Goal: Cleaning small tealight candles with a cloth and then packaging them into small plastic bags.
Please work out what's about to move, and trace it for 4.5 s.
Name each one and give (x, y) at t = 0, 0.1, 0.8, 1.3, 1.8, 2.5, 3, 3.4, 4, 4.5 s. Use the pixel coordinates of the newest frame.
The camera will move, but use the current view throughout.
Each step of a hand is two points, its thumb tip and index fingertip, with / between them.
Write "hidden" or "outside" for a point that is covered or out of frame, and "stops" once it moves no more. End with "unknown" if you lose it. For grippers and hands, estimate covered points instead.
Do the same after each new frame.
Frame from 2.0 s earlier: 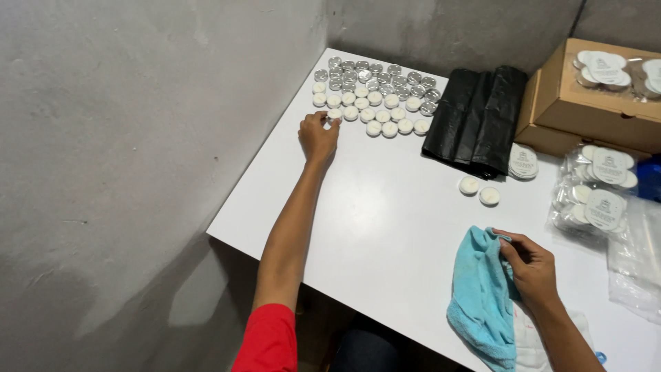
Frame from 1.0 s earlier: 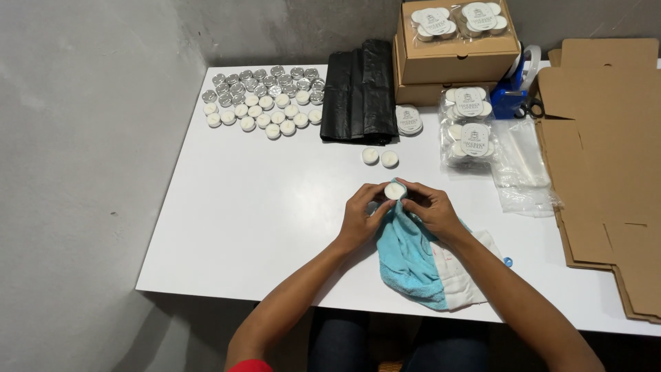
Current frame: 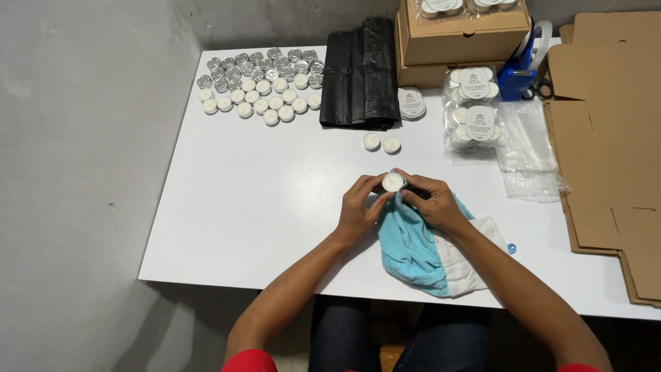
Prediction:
right hand: (398, 192)/(395, 172) (402, 189)/(397, 177) (404, 189)/(399, 175) (407, 181)/(397, 176) (405, 185)/(397, 180) (402, 185)/(398, 170) (400, 185)/(394, 168) (404, 184)/(398, 166) (401, 188)/(398, 173) (399, 192)/(395, 176)

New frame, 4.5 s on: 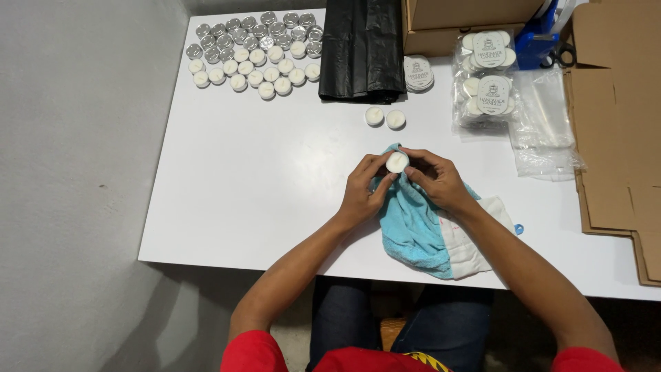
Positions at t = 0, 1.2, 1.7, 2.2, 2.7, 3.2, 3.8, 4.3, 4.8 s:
right hand: (403, 169)/(399, 152) (405, 166)/(400, 152) (408, 172)/(407, 158) (410, 167)/(412, 158) (404, 172)/(402, 153) stops

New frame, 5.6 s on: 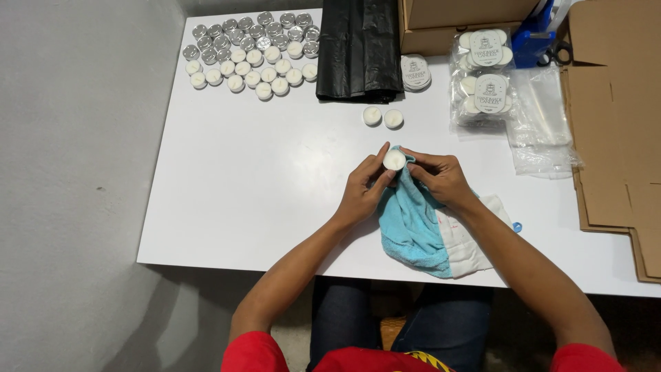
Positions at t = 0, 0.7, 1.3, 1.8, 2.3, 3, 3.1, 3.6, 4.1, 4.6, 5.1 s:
right hand: (406, 165)/(402, 146) (406, 167)/(402, 152) (406, 169)/(403, 152) (404, 168)/(405, 145) (405, 166)/(402, 152) (408, 169)/(405, 155) (408, 170)/(403, 155) (407, 163)/(404, 147) (400, 174)/(400, 148) (405, 169)/(404, 151) (400, 178)/(400, 151)

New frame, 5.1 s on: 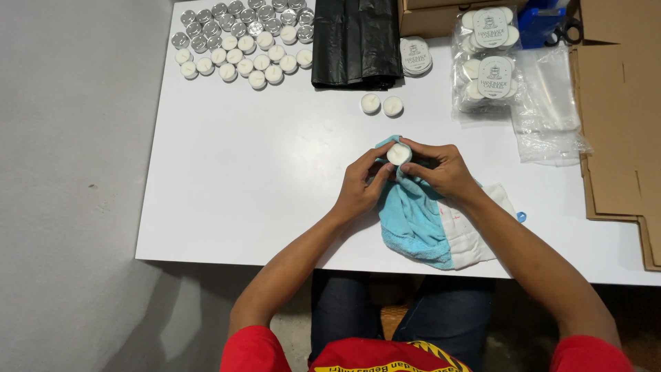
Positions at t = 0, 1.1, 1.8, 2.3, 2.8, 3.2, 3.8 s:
white tealight candle: (399, 154) (394, 154) (385, 142) (349, 112) (356, 108) stops
turquoise and white cloth: (428, 217) (427, 217) (429, 216) (426, 215) (427, 215) (427, 216) (421, 198)
left hand: (389, 164)/(395, 139) (391, 165)/(390, 140) (387, 152)/(379, 129) (350, 123)/(339, 113) (319, 106)/(303, 96) (207, 101)/(197, 92) (201, 72)/(181, 65)
right hand: (400, 168)/(399, 140) (404, 159)/(402, 145) (405, 149)/(401, 136) (406, 149)/(401, 137) (405, 150)/(399, 139) (411, 149)/(407, 137) (418, 150)/(415, 137)

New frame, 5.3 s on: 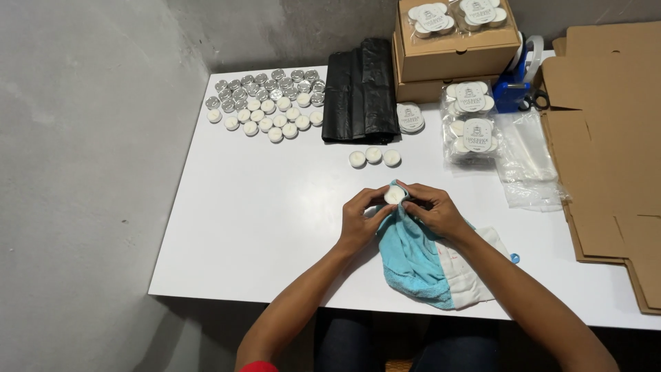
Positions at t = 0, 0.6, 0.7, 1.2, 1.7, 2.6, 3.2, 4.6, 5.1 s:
white tealight candle: (395, 195) (396, 201) (397, 202) (394, 193) (394, 196) (394, 198) (394, 192) (394, 197) (364, 175)
left hand: (396, 206)/(387, 185) (395, 211)/(394, 188) (395, 213)/(393, 189) (394, 205)/(385, 186) (391, 206)/(389, 184) (390, 208)/(388, 185) (388, 201)/(382, 186) (390, 208)/(388, 184) (365, 182)/(355, 172)

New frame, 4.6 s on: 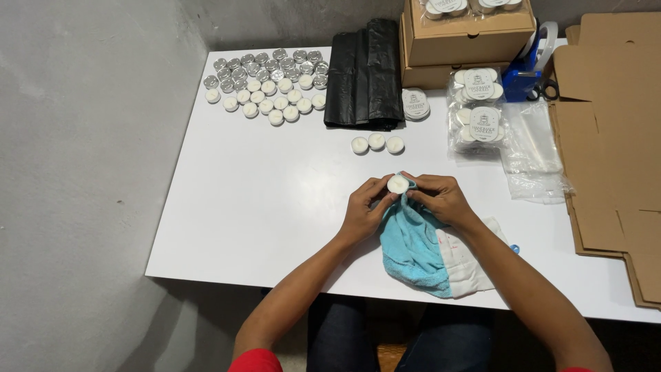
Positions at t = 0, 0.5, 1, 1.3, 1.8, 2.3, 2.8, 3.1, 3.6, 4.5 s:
white tealight candle: (398, 184) (367, 161) (369, 166) stops
turquoise and white cloth: (428, 247) (427, 246) (437, 245) (450, 262) outside outside stops
small clear plastic bag: (534, 152) (534, 152) (534, 152) (534, 152) (534, 152) (534, 152) (529, 147) (532, 148) (536, 165) (410, 221)
left hand: (394, 194)/(392, 171) (369, 168)/(359, 157) (363, 170)/(351, 154) (354, 168)/(351, 156) (348, 166)/(348, 156) (345, 167)/(344, 158) (346, 167)/(345, 158) (346, 167)/(346, 159) (345, 168)/(345, 159) (407, 216)/(407, 180)
right hand: (405, 192)/(401, 177) (406, 186)/(396, 178) (404, 286)/(397, 220) (415, 261)/(420, 241) outside (568, 209)/(573, 210) (543, 172)/(542, 167) (546, 169)/(545, 170) (573, 190)/(567, 194) (428, 227)/(434, 230)

